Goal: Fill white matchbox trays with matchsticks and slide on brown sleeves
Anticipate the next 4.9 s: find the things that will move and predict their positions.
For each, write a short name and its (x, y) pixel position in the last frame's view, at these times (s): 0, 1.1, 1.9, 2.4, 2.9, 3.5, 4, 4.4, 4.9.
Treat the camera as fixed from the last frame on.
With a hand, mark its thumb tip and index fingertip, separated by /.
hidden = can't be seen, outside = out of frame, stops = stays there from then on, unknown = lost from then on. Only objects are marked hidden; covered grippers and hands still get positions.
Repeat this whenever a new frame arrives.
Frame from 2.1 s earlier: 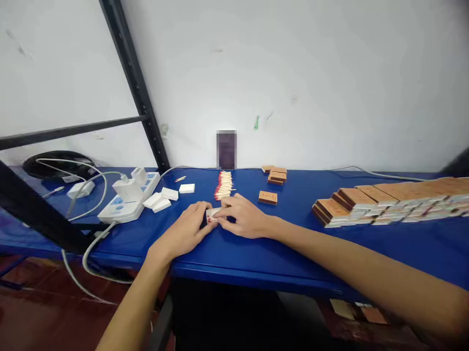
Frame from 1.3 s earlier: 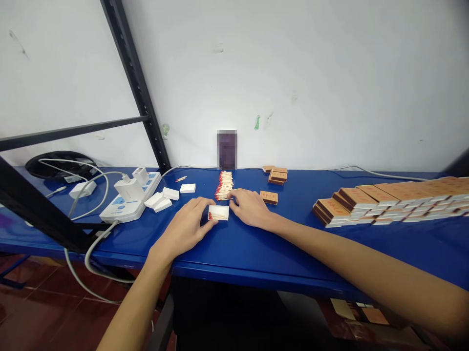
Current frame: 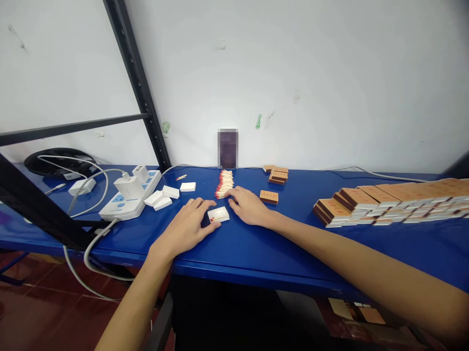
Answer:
white matchbox tray: (218, 214) (218, 214) (218, 212) (212, 208) (215, 208) (217, 210) (211, 208) stops
left hand: (220, 222)/(220, 207) (218, 221)/(217, 211) (219, 221)/(217, 219) (210, 215)/(210, 204) (211, 213)/(214, 210) (213, 217)/(214, 218) (210, 215)/(212, 207) (210, 213)/(213, 207) (210, 213)/(212, 212)
right hand: (230, 199)/(225, 198) (225, 209)/(226, 213) (231, 196)/(232, 202) (225, 203)/(225, 206) (231, 196)/(228, 196) (230, 195)/(230, 199) (223, 206)/(222, 209) (231, 193)/(226, 195) (229, 195)/(230, 199)

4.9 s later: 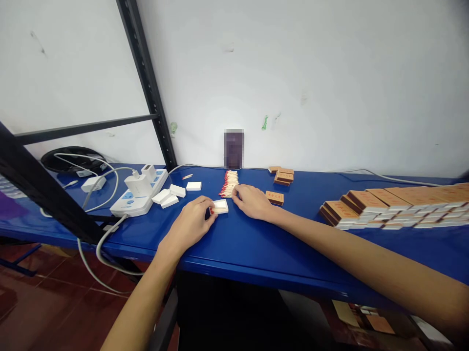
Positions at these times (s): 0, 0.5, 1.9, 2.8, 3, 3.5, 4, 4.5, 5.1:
left hand: (215, 212)/(217, 211) (215, 214)/(217, 201) (218, 216)/(220, 201) (218, 216)/(221, 197) (218, 216)/(220, 198) (219, 216)/(219, 194) (220, 216)/(225, 204) (220, 217)/(225, 209) (220, 215)/(222, 197)
right hand: (234, 195)/(235, 198) (225, 205)/(224, 206) (232, 196)/(228, 198) (233, 194)/(229, 195) (233, 195)/(232, 199) (225, 201)/(223, 205) (233, 194)/(233, 199) stops

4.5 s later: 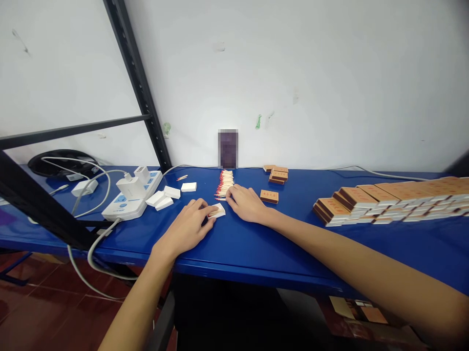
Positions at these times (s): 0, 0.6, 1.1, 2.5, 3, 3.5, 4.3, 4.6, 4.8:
left hand: (215, 218)/(221, 210) (215, 216)/(218, 198) (215, 217)/(218, 198) (216, 220)/(225, 208) (214, 217)/(217, 197) (216, 219)/(223, 208) (215, 219)/(215, 203) (215, 219)/(219, 212) (216, 220)/(220, 214)
right hand: (228, 196)/(229, 201) (226, 197)/(227, 199) (225, 202)/(226, 207) (228, 198)/(227, 202) (225, 194)/(225, 200) (228, 199)/(228, 201) (222, 204)/(221, 208) (230, 196)/(226, 197) (229, 196)/(228, 200)

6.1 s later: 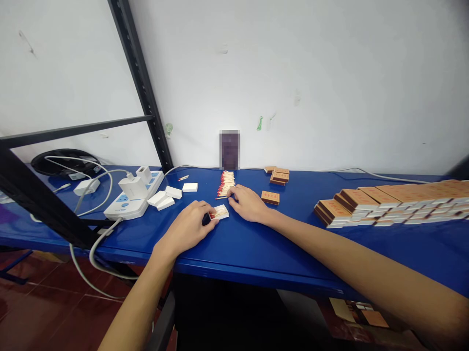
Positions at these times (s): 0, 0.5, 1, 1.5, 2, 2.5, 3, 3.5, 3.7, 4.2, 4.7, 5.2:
left hand: (218, 219)/(218, 218) (215, 218)/(216, 202) (212, 214)/(213, 196) (213, 216)/(217, 201) (214, 215)/(217, 205) (215, 216)/(217, 210) (215, 216)/(215, 214) (216, 217)/(219, 214) (216, 217)/(219, 215) (217, 219)/(223, 214) stops
right hand: (231, 198)/(228, 198) (228, 194)/(228, 199) (223, 200)/(223, 203) (221, 205)/(219, 210) (230, 196)/(230, 200) (221, 206)/(221, 210) (234, 193)/(229, 192) (231, 195)/(229, 198) (230, 195)/(229, 198) (227, 196)/(228, 199) (227, 200)/(227, 204) (226, 197)/(227, 200)

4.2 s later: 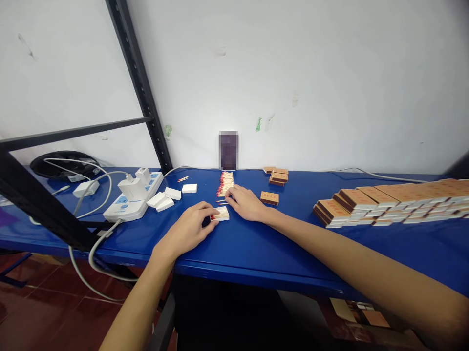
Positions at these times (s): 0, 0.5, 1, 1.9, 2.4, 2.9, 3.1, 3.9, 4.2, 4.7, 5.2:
left hand: (217, 220)/(223, 215) (217, 220)/(224, 213) (218, 220)/(222, 213) (217, 220)/(219, 204) (219, 221)/(225, 212) (219, 220)/(227, 212) (219, 221)/(225, 216) (215, 218)/(216, 199) (215, 219)/(218, 210) (217, 219)/(218, 213) (216, 219)/(218, 202)
right hand: (227, 197)/(227, 200) (227, 201)/(226, 205) (226, 197)/(226, 201) (223, 208)/(224, 211) (231, 196)/(227, 198) (229, 197)/(228, 201) (229, 197)/(228, 201) (223, 204)/(223, 207) (228, 192)/(226, 197) (231, 197)/(227, 197) (229, 197)/(229, 201)

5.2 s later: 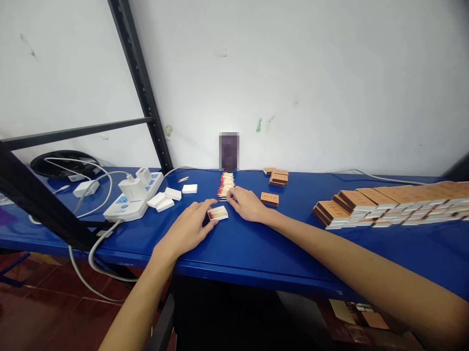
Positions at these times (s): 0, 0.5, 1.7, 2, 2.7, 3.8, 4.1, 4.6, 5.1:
left hand: (216, 220)/(219, 202) (214, 217)/(218, 202) (214, 220)/(218, 201) (216, 220)/(221, 199) (217, 220)/(222, 207) (216, 219)/(221, 204) (215, 219)/(221, 202) (217, 220)/(221, 196) (221, 222)/(226, 213)
right hand: (229, 197)/(229, 201) (224, 200)/(222, 203) (225, 200)/(224, 204) (222, 205)/(221, 207) (232, 197)/(227, 197) (227, 200)/(228, 204) (226, 201)/(226, 204) (221, 210)/(223, 214) (230, 197)/(227, 200)

